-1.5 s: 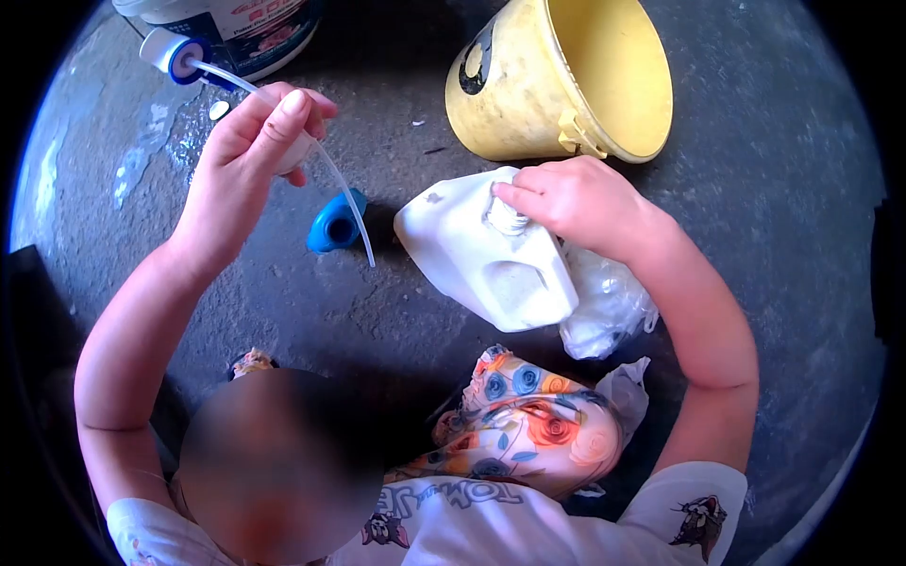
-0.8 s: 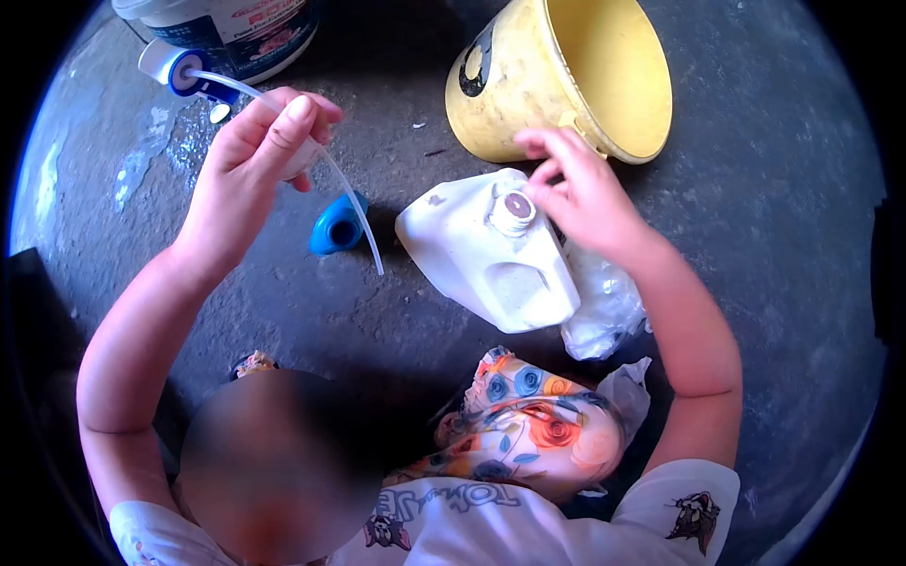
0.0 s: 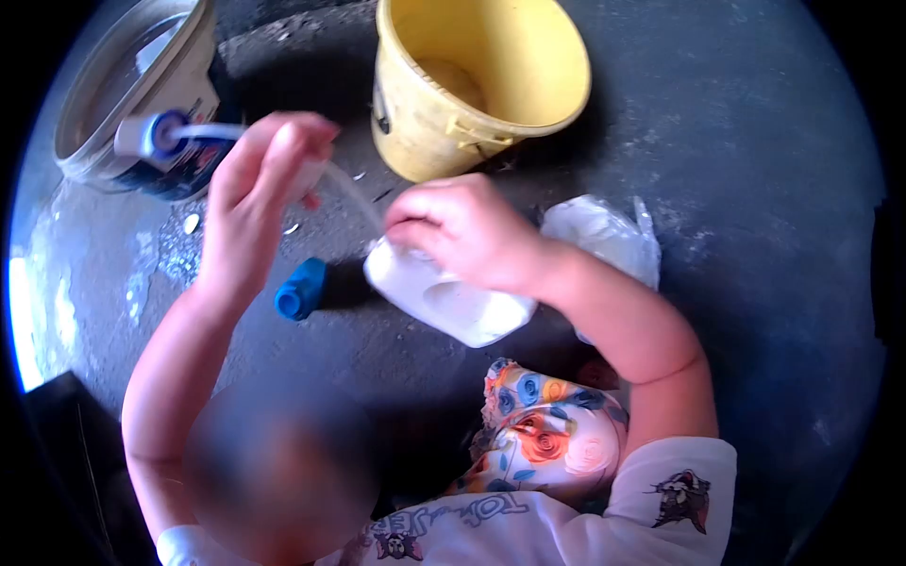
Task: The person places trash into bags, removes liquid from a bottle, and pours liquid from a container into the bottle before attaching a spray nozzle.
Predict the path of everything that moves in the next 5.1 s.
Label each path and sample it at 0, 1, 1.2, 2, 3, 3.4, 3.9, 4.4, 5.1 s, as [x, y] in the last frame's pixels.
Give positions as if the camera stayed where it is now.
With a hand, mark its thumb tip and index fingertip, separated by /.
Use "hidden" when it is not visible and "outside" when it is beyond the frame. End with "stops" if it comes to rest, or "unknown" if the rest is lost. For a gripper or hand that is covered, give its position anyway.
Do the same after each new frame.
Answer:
white and blue spray nozzle with tube: [156, 136] [229, 123] [265, 66] [251, 149] [269, 127] [244, 104] [241, 106] [300, 105] [122, 159]
left hand: [292, 130]/[325, 138] [341, 87]/[357, 90] [384, 150]/[384, 153] [409, 163]/[411, 176] [399, 175]/[401, 177] [371, 135]/[375, 135] [358, 147]/[355, 148] [406, 188]/[395, 181] [213, 125]/[235, 102]
right hand: [395, 235]/[392, 224] [407, 190]/[416, 187] [409, 218]/[416, 212] [410, 213]/[412, 216] [415, 222]/[415, 214] [427, 254]/[422, 232] [428, 251]/[416, 234] [424, 242]/[421, 215] [421, 257]/[415, 239]

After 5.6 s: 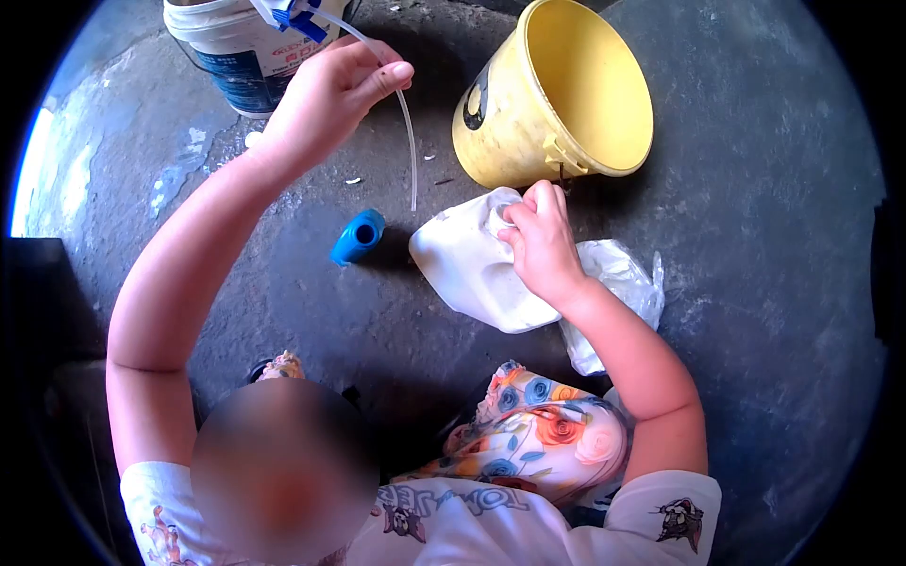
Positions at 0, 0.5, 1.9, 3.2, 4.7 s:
white and blue spray nozzle with tube: [293, 13] [258, 36] [299, 49] [304, 46] [352, 60]
left hand: [409, 73]/[399, 76] [365, 91]/[363, 96] [401, 114]/[392, 123] [400, 118]/[392, 125] [434, 154]/[427, 154]
right hand: [504, 235]/[509, 223] [519, 217]/[506, 202] [519, 211]/[524, 219] [528, 209]/[533, 209] [530, 194]/[530, 179]

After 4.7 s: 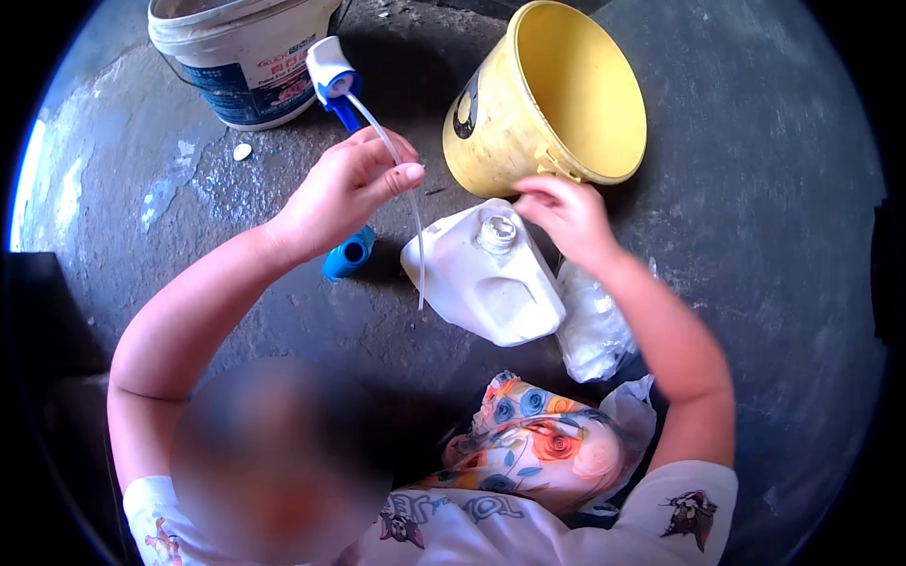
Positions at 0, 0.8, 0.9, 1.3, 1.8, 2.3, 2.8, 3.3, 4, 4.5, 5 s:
white plastic jug: [484, 273] [469, 269] [462, 276] [435, 309] [449, 305] [481, 319] [480, 321] [460, 318] outside hidden hidden
white and blue spray nozzle with tube: [333, 74] [237, 263] [269, 266] [338, 291] [288, 255] [295, 260] stops
white jug cap: hidden hidden hidden [352, 351] [309, 327] [280, 309] stops
left hand: [420, 173]/[413, 171] [309, 319]/[314, 313] [335, 333]/[344, 326] [362, 370]/[380, 354] [291, 317]/[279, 286] [429, 365]/[476, 277] [359, 283]/[354, 210] [353, 291]/[346, 245] unknown
right hand: [521, 208]/[522, 193] [527, 281]/[516, 251] [523, 286]/[504, 257] [509, 317]/[475, 284] [522, 322]/[500, 288] [524, 338]/[508, 315] [528, 341]/[522, 313] [520, 339]/[502, 323] unknown

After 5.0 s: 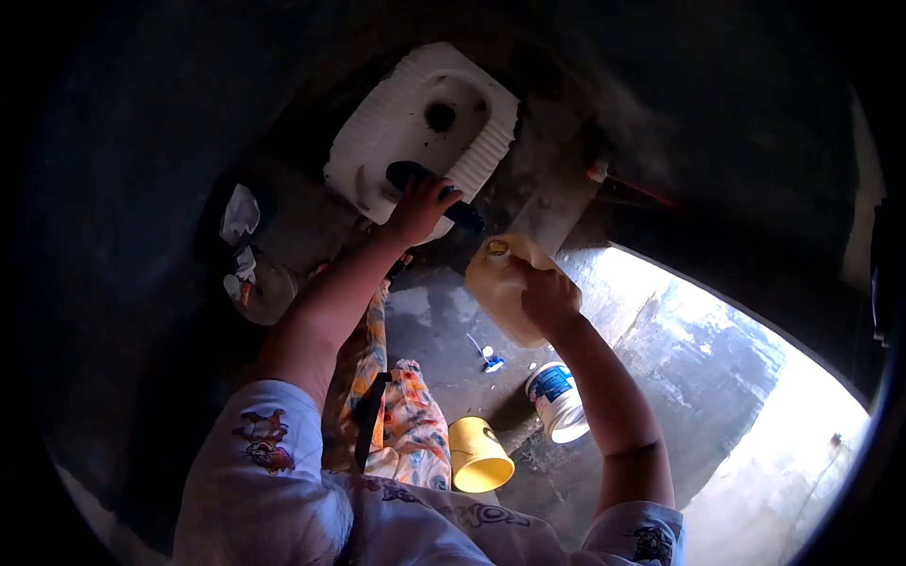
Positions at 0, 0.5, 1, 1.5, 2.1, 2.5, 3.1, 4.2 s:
white plastic jug: [510, 289] [495, 267] [482, 248] [479, 245] [478, 245] [474, 242] [477, 247] [501, 245]
blue plastic bottle: [432, 194] [420, 183] [409, 169] [402, 168] [403, 170] [404, 170] [403, 173] [433, 168]
left hand: [438, 209]/[456, 194] [431, 193]/[442, 178] [419, 177]/[429, 164] [414, 175]/[423, 161] [413, 177]/[422, 163] [414, 177]/[422, 161] [415, 181]/[422, 165] [445, 176]/[454, 162]
right hand: [529, 283]/[515, 260] [519, 260]/[498, 237] [506, 233]/[484, 216] [503, 229]/[481, 213] [502, 230]/[479, 211] [498, 225]/[478, 206] [502, 233]/[480, 214] [526, 231]/[507, 212]

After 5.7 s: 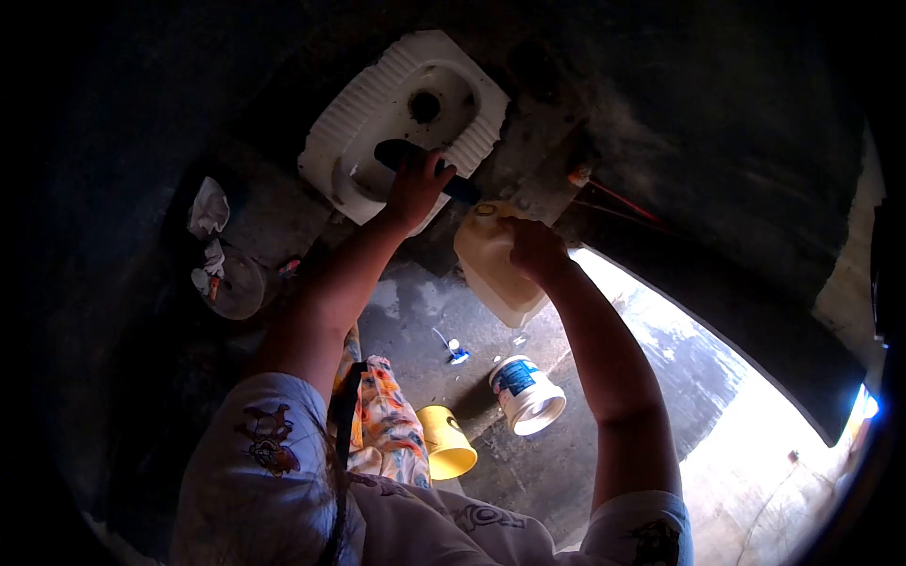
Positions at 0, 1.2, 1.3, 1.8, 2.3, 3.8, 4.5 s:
blue plastic bottle: [426, 171] [430, 163] [431, 162] [420, 159] [407, 162] [402, 166] [415, 177]
left hand: [439, 181]/[450, 167] [442, 173]/[454, 161] [443, 173]/[455, 160] [433, 169]/[445, 156] [418, 172]/[429, 156] [415, 176]/[426, 162] [427, 184]/[438, 172]
right hand: [524, 249]/[504, 222] [522, 241]/[503, 215] [522, 241]/[504, 215] [522, 239]/[501, 213] [509, 243]/[486, 211] [503, 245]/[482, 213] [510, 253]/[491, 225]

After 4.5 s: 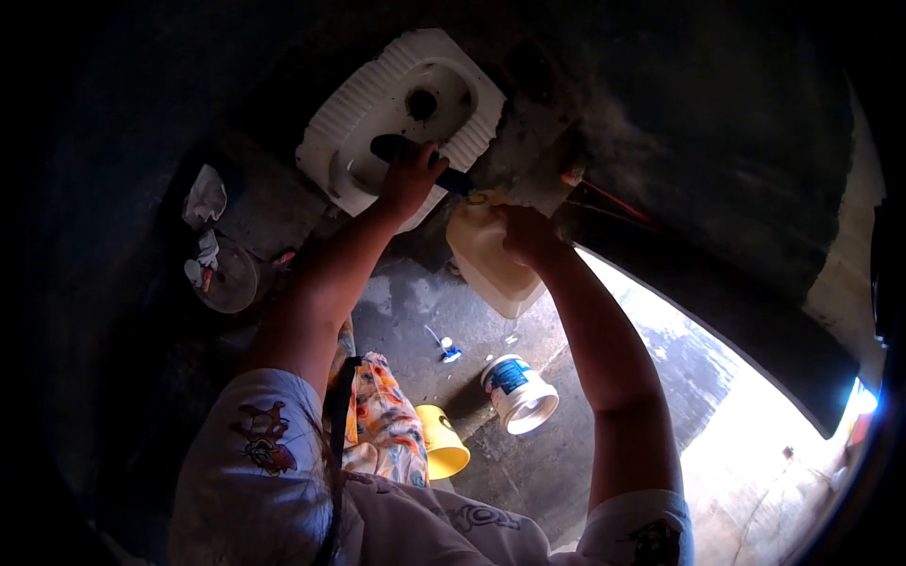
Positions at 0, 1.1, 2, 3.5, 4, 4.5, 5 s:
white plastic jug: [491, 256] [481, 302] [467, 253] [488, 258] [503, 344] [434, 426] [409, 428]
blue plastic bottle: [420, 164] [344, 170] [356, 178] [416, 178] [487, 230] [516, 366] [502, 401]
left hand: [432, 172]/[443, 160] [343, 184]/[346, 157] [356, 185]/[367, 162] [417, 190]/[424, 168] [478, 241]/[490, 224] [508, 367]/[523, 363] [496, 400]/[508, 399]
right hand: [514, 239]/[494, 212] [505, 291]/[501, 260] [486, 232]/[471, 201] [512, 273]/[507, 237] [497, 365]/[509, 363] [429, 432]/[427, 434] [402, 434]/[400, 436]

